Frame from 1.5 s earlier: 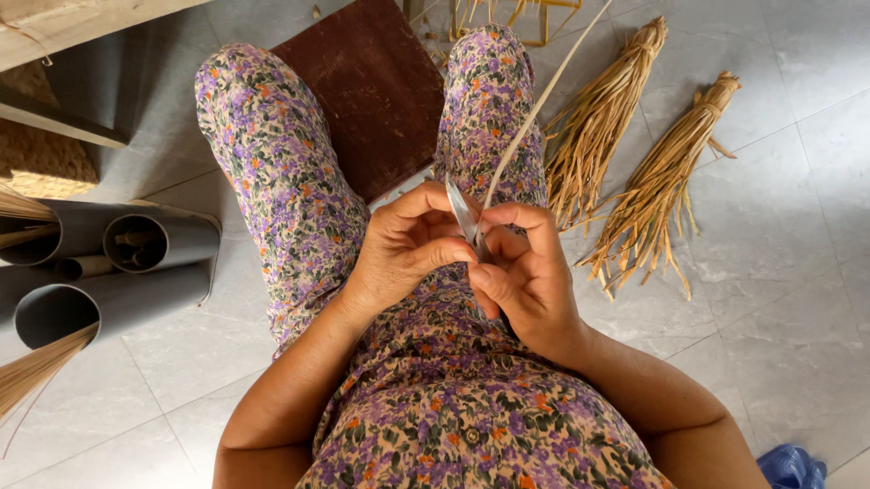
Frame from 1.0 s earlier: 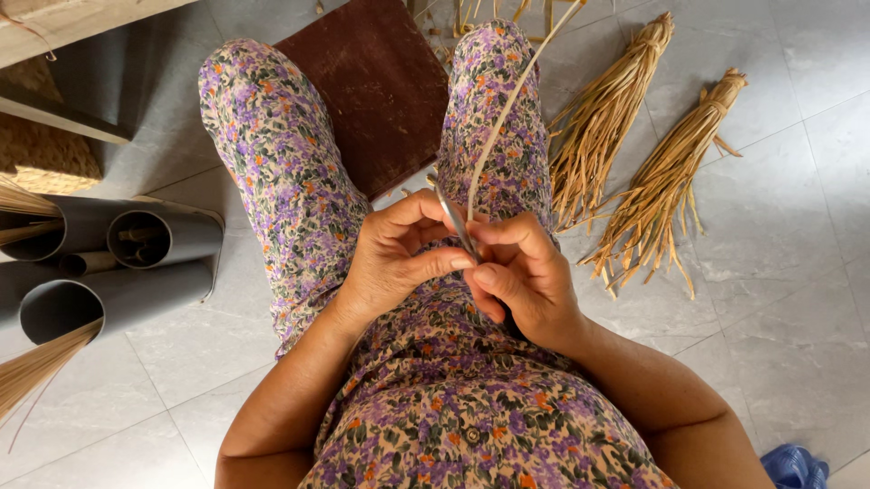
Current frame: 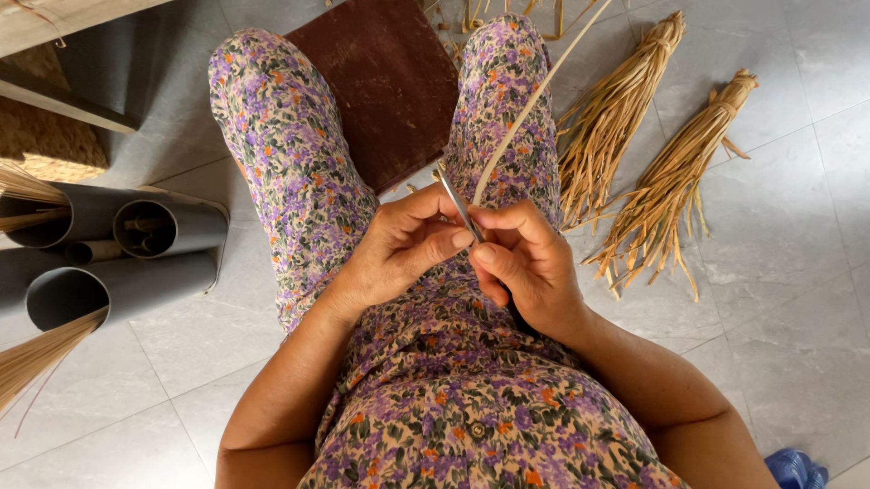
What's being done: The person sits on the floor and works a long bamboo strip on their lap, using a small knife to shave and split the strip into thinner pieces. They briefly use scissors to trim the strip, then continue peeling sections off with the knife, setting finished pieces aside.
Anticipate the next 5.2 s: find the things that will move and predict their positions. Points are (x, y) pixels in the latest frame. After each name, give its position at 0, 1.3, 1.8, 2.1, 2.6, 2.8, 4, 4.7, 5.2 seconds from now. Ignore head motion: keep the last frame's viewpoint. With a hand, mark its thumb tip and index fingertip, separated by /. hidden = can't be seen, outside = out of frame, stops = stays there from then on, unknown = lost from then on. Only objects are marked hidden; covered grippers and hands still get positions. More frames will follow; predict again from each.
small knife with black handle: (481, 247) (485, 241) (493, 240) (494, 244) (484, 236) (484, 228) (480, 210) (478, 206) (474, 220)
long bamboo strip: (530, 103) (567, 113) (563, 105) (564, 98) (578, 71) (576, 46) (600, 39) (640, 48) (658, 59)
left hand: (463, 233)/(479, 223) (452, 217)/(451, 220) (467, 214)/(469, 206) (476, 247)/(479, 233) (458, 213)/(465, 213) (453, 202)/(467, 197) (457, 187)/(470, 185) (457, 190)/(466, 196) (454, 214)/(464, 208)
right hand: (484, 250)/(473, 220) (477, 239)/(469, 205) (489, 233)/(479, 196) (494, 240)/(478, 203) (483, 228)/(468, 193) (482, 216)/(465, 178) (474, 206)/(463, 176) (471, 208)/(464, 185) (469, 233)/(466, 186)

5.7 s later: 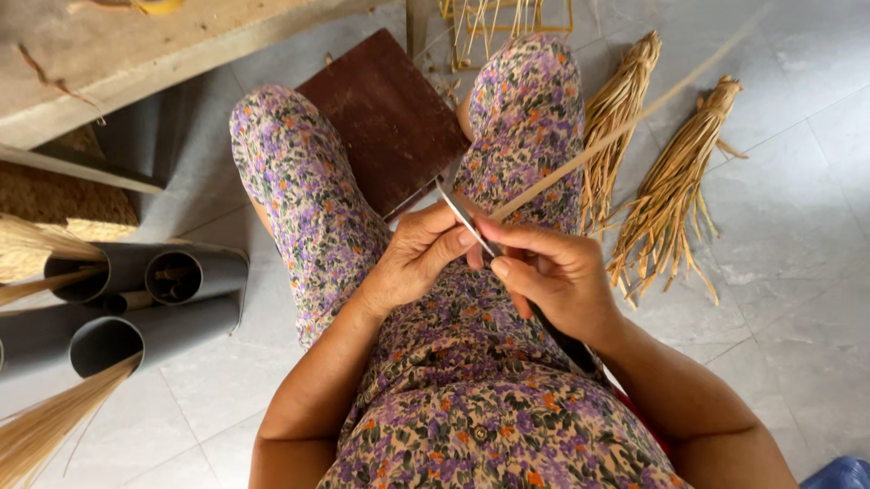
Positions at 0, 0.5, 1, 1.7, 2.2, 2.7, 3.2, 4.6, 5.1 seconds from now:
small knife with black handle: (503, 266) (490, 276) (488, 281) (487, 274) (512, 254) (497, 249) (475, 275) (488, 218) (555, 222)
long bamboo strip: (618, 132) (617, 177) (596, 162) (537, 155) (543, 180) (555, 162) (534, 177) (552, 138) (556, 192)
left hand: (471, 235)/(493, 230) (452, 227)/(456, 242) (461, 252)/(465, 253) (464, 273)/(464, 281) (421, 316)/(423, 334) (451, 291)/(460, 266) (427, 329)/(438, 328) (443, 239)/(449, 244) (386, 330)/(395, 327)
right hand: (502, 267)/(487, 228) (485, 288)/(478, 220) (484, 289)/(482, 241) (487, 283)/(471, 254) (505, 254)/(497, 227) (493, 244)/(493, 221) (476, 276)/(473, 254) (485, 212)/(486, 184) (554, 205)/(549, 181)

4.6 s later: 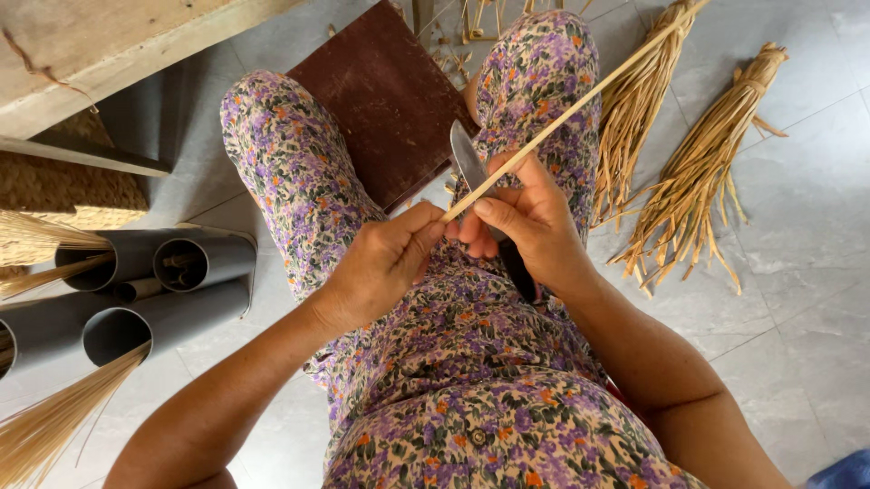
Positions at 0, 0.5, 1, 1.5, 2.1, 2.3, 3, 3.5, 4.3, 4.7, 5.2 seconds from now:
small knife with black handle: (489, 208) (561, 212) (538, 204) (521, 226) (554, 206) (500, 211) (611, 182) (504, 214) (514, 206) (530, 209) (570, 202)
long bamboo strip: (560, 120) (563, 180) (587, 154) (561, 177) (555, 184) (553, 155) (538, 199) (535, 172) (513, 192) (494, 211) (505, 217)
left hand: (441, 230)/(448, 234) (381, 322)/(391, 320) (416, 280)/(423, 251) (436, 275)/(444, 271) (413, 283)/(428, 276) (467, 241)/(474, 246) (390, 308)/(404, 307) (461, 247)/(473, 243) (458, 260)/(473, 246) (438, 267)/(447, 266) (431, 286)/(444, 274)
right hand: (486, 201)/(487, 170) (561, 193)/(556, 167) (531, 195)/(536, 176) (519, 220)/(519, 199) (550, 197)/(555, 182) (499, 216)/(497, 196) (609, 172)/(606, 159) (502, 217)/(497, 201) (506, 207)/(503, 208) (523, 196)/(513, 203) (561, 187)/(552, 181)

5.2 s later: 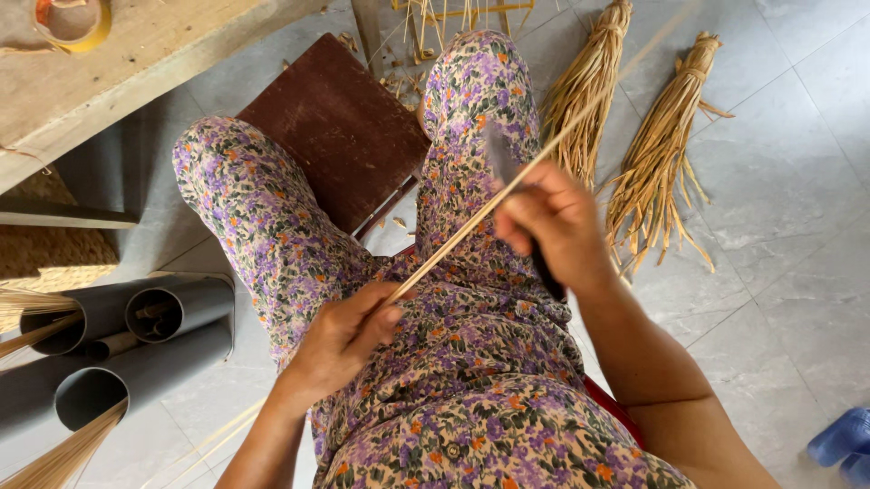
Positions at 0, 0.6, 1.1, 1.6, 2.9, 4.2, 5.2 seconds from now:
small knife with black handle: (522, 211) (556, 189) (483, 225) (583, 177) (518, 201) (491, 222) hidden
long bamboo strip: (462, 232) (472, 225) (462, 211) (476, 230) (461, 219) (440, 221) (412, 224)
left hand: (399, 308)/(412, 294) (380, 317)/(392, 316) (424, 269)/(436, 261) (391, 310)/(403, 309) (406, 281)/(422, 268) (410, 261)/(421, 248) (295, 322)/(303, 307)
right hand: (511, 198)/(502, 192) (545, 168)/(534, 156) (476, 219)/(467, 209) (582, 153)/(574, 141) (509, 187)/(508, 187) (473, 213)/(460, 193) unknown

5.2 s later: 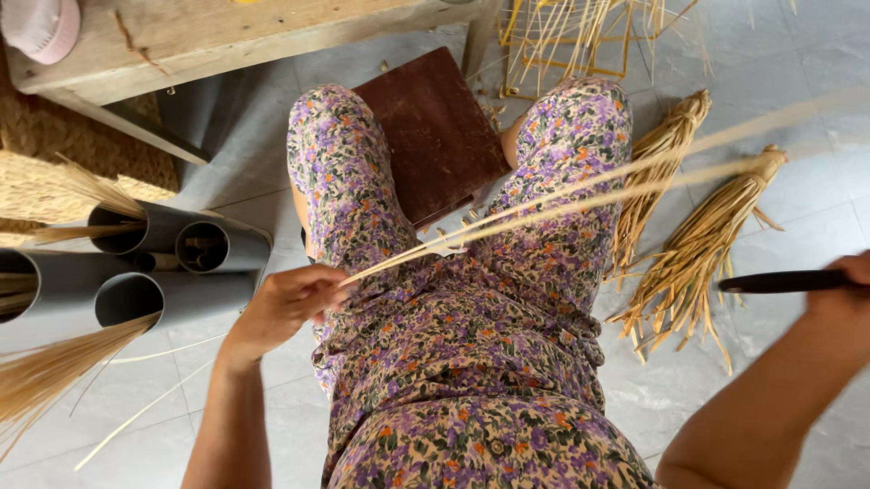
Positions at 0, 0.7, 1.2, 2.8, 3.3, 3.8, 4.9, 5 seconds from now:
small knife with black handle: hidden (639, 258) (864, 279) (791, 260) (777, 225) (760, 184) (670, 185) (683, 193)
long bamboo strip: (476, 235) (548, 250) (555, 267) (640, 268) (614, 257) (585, 244) (577, 211) (569, 233)
thin bamboo strip: (476, 224) (529, 250) (523, 268) (456, 223) (392, 139) (445, 127) (443, 143) (443, 143)
left hand: (342, 292)/(352, 281) (480, 285)/(487, 265) (331, 305)/(340, 296) (423, 243)/(433, 227) (409, 133)/(422, 123) (410, 128)/(414, 123) (409, 318)/(437, 308) (381, 337)/(406, 324)

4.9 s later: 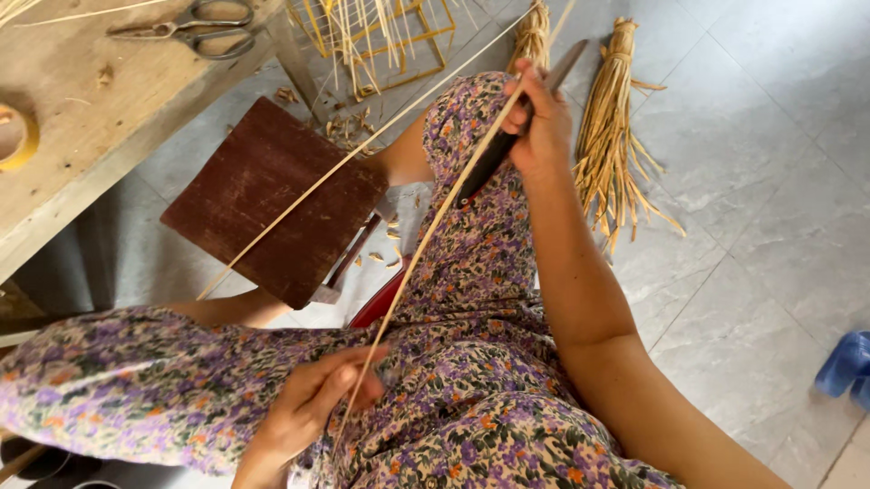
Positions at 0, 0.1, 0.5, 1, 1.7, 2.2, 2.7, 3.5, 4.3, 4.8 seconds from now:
small knife with black handle: (523, 120) (537, 121) (529, 157) (460, 189) (431, 233) (344, 260) (362, 242) (373, 238) (384, 243) (382, 234)
long bamboo strip: (459, 183) (456, 215) (418, 189) (438, 201) (352, 156) (356, 114) (340, 103) (338, 93) (354, 89) (360, 86)
left hand: (353, 376)/(376, 349) (339, 408)/(358, 379) (353, 335)/(369, 319) (363, 419)/(393, 356) (253, 185)/(191, 159) (312, 191)/(256, 156) (356, 208)/(312, 169) (358, 217)/(319, 174) (361, 219)/(337, 172) (362, 214)/(340, 192)
right hand: (535, 72)/(525, 66) (558, 65)/(547, 58) (505, 106)/(481, 106) (425, 167)/(418, 168) (429, 236)/(413, 230) (353, 275)/(311, 182) (366, 247)/(325, 164) (381, 248)/(342, 167) (386, 242)/(353, 179) (386, 235)/(352, 174)

